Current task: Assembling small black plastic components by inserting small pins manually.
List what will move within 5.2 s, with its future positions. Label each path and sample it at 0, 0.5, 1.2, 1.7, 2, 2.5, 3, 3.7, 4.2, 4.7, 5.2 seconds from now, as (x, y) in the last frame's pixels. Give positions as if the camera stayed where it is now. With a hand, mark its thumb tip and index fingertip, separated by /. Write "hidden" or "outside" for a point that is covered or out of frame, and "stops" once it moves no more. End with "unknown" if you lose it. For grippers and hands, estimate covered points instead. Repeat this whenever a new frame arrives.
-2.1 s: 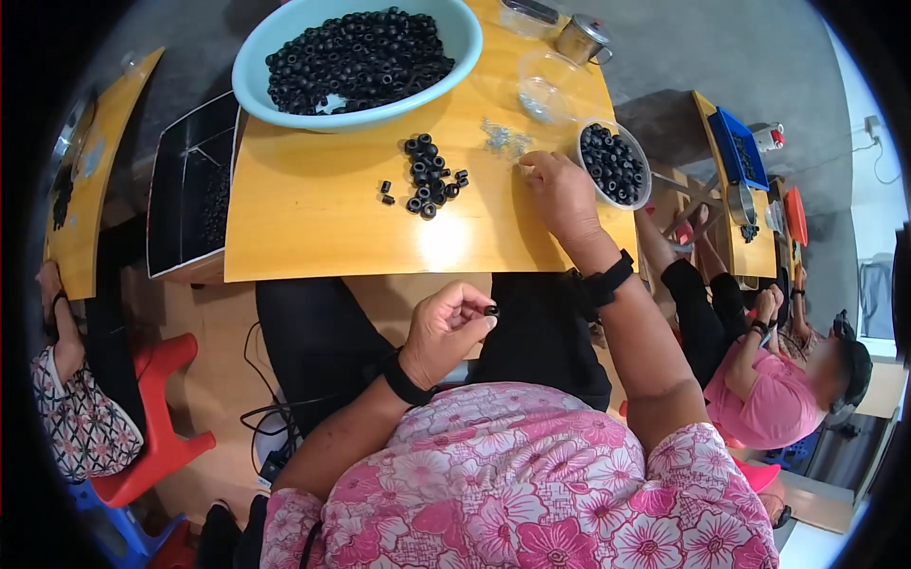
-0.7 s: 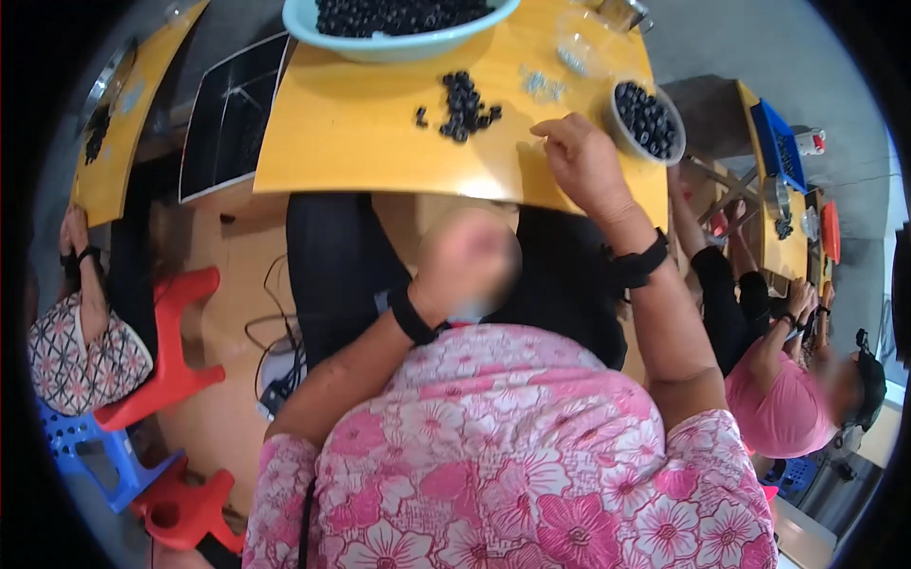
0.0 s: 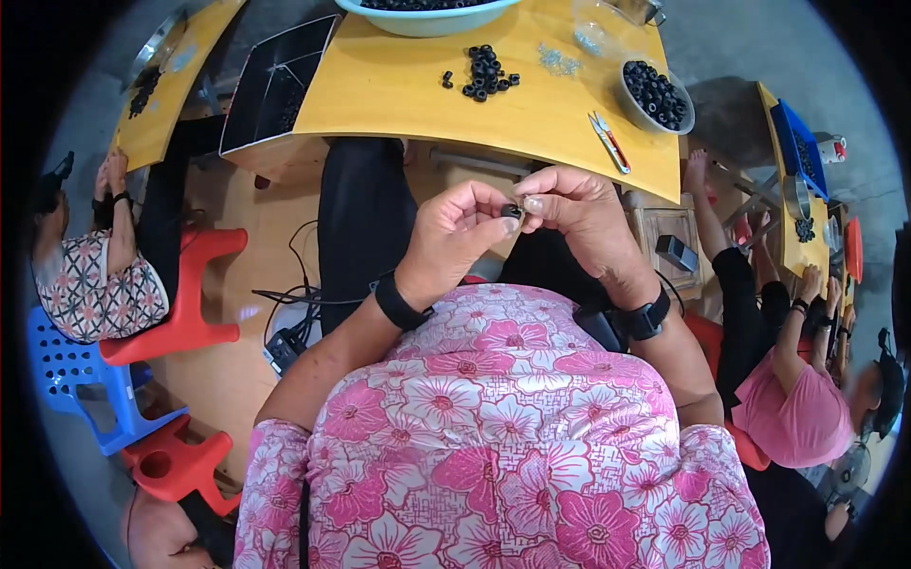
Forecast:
black plastic cap: (510, 212) (504, 203) (497, 185) (498, 182) (494, 177) (492, 188) (505, 196) (508, 210) stops
small black plastic plunger: (447, 75) (447, 75) (447, 75) (447, 75) (458, 76) (481, 77) (528, 179) (520, 201) (513, 200) (502, 215) hidden
left hand: (511, 225)/(508, 208) (502, 215)/(501, 204) (496, 195)/(496, 183) (499, 194)/(498, 181) (495, 190)/(494, 177) (492, 199)/(491, 188) (505, 209)/(505, 191) (505, 225)/(504, 209) stops
right hand: (529, 202)/(517, 191) (521, 209)/(509, 194) (513, 142)/(507, 128) (470, 76)/(457, 73) (471, 81)/(465, 82) (494, 87)/(490, 79) (539, 186)/(528, 174) (531, 210)/(528, 188) (525, 205)/(517, 188) (527, 210)/(503, 203) (523, 209)/(511, 197)

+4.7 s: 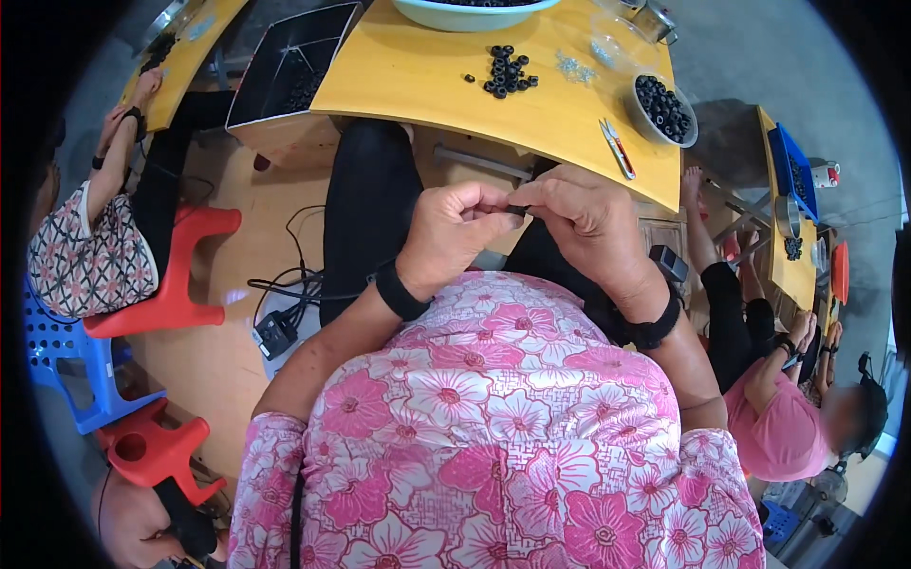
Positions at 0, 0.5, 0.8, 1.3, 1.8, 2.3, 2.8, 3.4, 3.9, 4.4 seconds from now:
right hand: (542, 208)/(522, 199) (537, 206)/(528, 194) (533, 207)/(529, 199) (532, 207)/(526, 194) (529, 211)/(530, 195) (533, 216)/(533, 197) (531, 218)/(527, 208) (531, 218)/(525, 210) (535, 210)/(526, 203) (534, 217)/(520, 223)

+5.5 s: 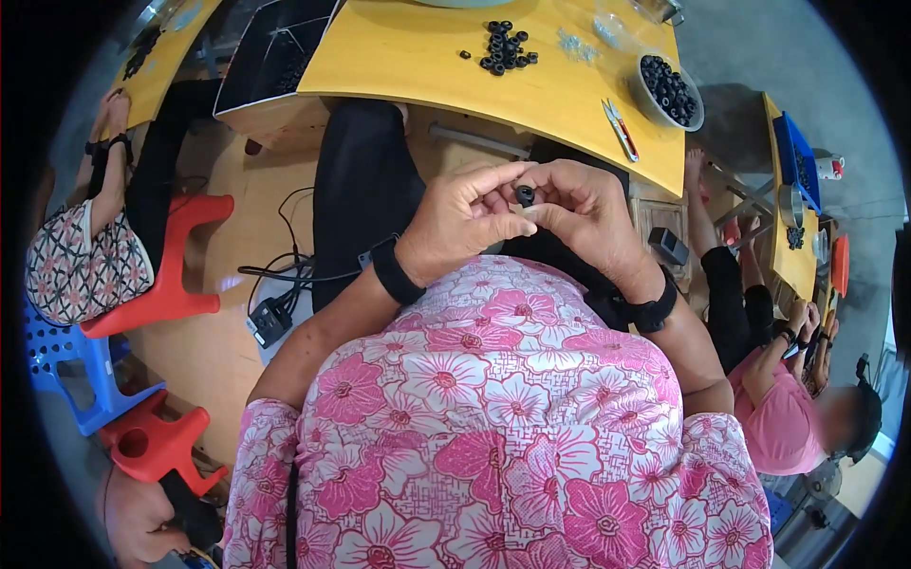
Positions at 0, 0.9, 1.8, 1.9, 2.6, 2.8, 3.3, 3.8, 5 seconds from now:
black plastic cap: (524, 195) (524, 194) (513, 173) (513, 172) (509, 168) (509, 170) (550, 133) (685, 114) hidden
left hand: (534, 230)/(532, 172) (512, 202)/(519, 187) (507, 190)/(517, 157) (510, 191)/(518, 154) (518, 193)/(523, 150) (518, 193)/(524, 156) (501, 187)/(508, 140) (498, 187)/(515, 158) (496, 174)/(514, 145)
right hand: (531, 214)/(526, 191) (541, 187)/(523, 200) (521, 181)/(509, 177) (520, 183)/(506, 175) (518, 186)/(507, 164) (521, 185)/(510, 169) (553, 148)/(552, 132) (682, 121)/(693, 115) (500, 85)/(497, 77)

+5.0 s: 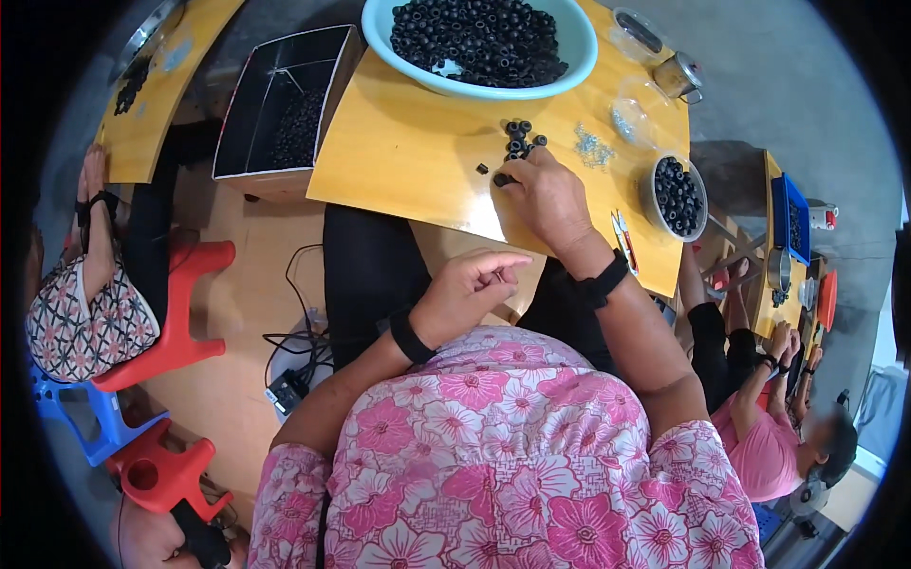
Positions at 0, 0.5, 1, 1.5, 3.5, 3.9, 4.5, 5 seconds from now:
black plastic cap: (501, 179) (492, 181) (491, 200) (486, 242) (501, 248) (504, 257) (501, 254) (486, 250)
tiny metal pin: hidden hidden hidden hidden (574, 203) (514, 252) (508, 250) hidden
left hand: (508, 292)/(525, 263) (503, 291)/(521, 263) (482, 254)/(483, 228) (472, 247)/(486, 245) (493, 255)/(505, 247) (500, 263)/(509, 252) (495, 262)/(505, 253) (482, 251)/(495, 244)
right hand: (514, 185)/(511, 174) (501, 185)/(497, 174) (503, 204)/(496, 192) (492, 256)/(483, 234) (573, 205)/(574, 202) (522, 253)/(518, 249) (516, 254)/(513, 243) (500, 260)/(495, 248)

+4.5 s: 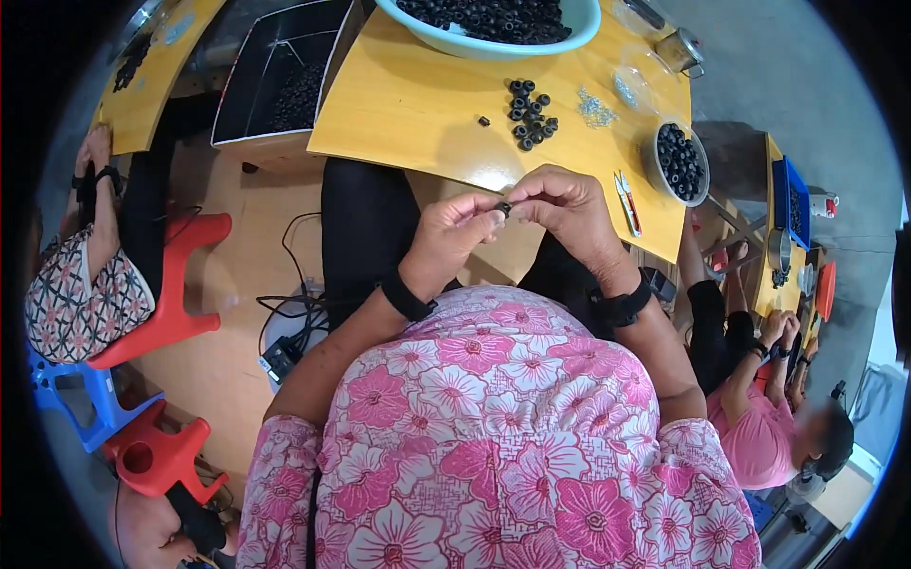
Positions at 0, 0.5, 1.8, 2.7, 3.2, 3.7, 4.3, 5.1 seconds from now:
small black plastic plunger: (484, 121) (484, 121) (511, 166) (516, 213) (515, 213) (512, 218) stops
right hand: (518, 211)/(514, 199) (501, 216)/(497, 203) (518, 171)/(504, 157) (527, 214)/(514, 203) (526, 214)/(513, 203) (521, 219)/(510, 207) stops

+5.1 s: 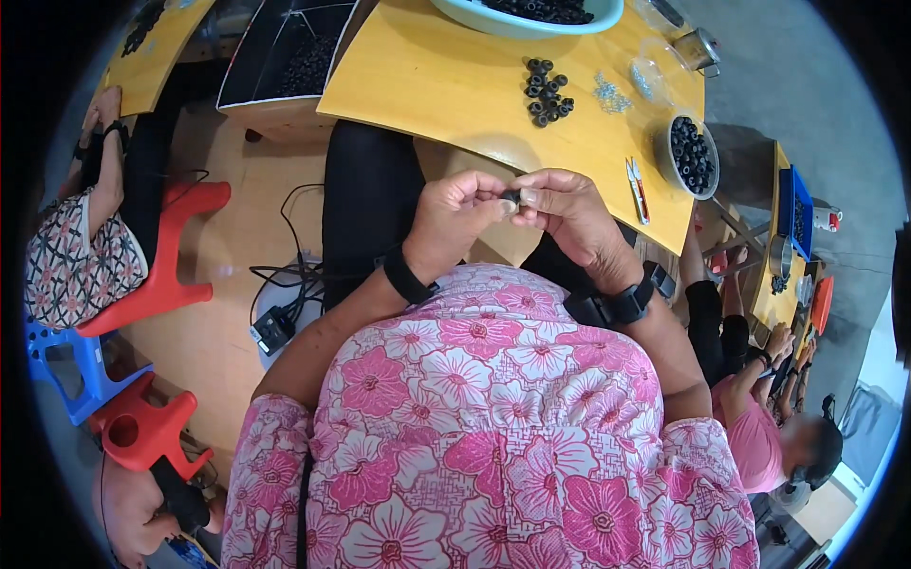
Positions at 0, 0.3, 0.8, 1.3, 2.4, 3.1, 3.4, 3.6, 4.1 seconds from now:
black plastic cap: (510, 196) (514, 200) (515, 200) (519, 193) (517, 199) (516, 199) (528, 196) (595, 167) (705, 162)
left hand: (503, 205)/(506, 195) (508, 212)/(512, 198) (509, 213)/(514, 196) (525, 217)/(525, 171) (525, 219)/(532, 179) (526, 221)/(533, 186) (529, 218)/(535, 176) (512, 233)/(526, 192) (511, 227)/(529, 203)
right hand: (526, 190)/(515, 182) (531, 191)/(513, 198) (533, 191)/(519, 210) (522, 210)/(514, 190) (525, 212)/(518, 191) (524, 214)/(514, 190) (533, 214)/(525, 190) (588, 181)/(594, 167) (698, 166)/(706, 161)

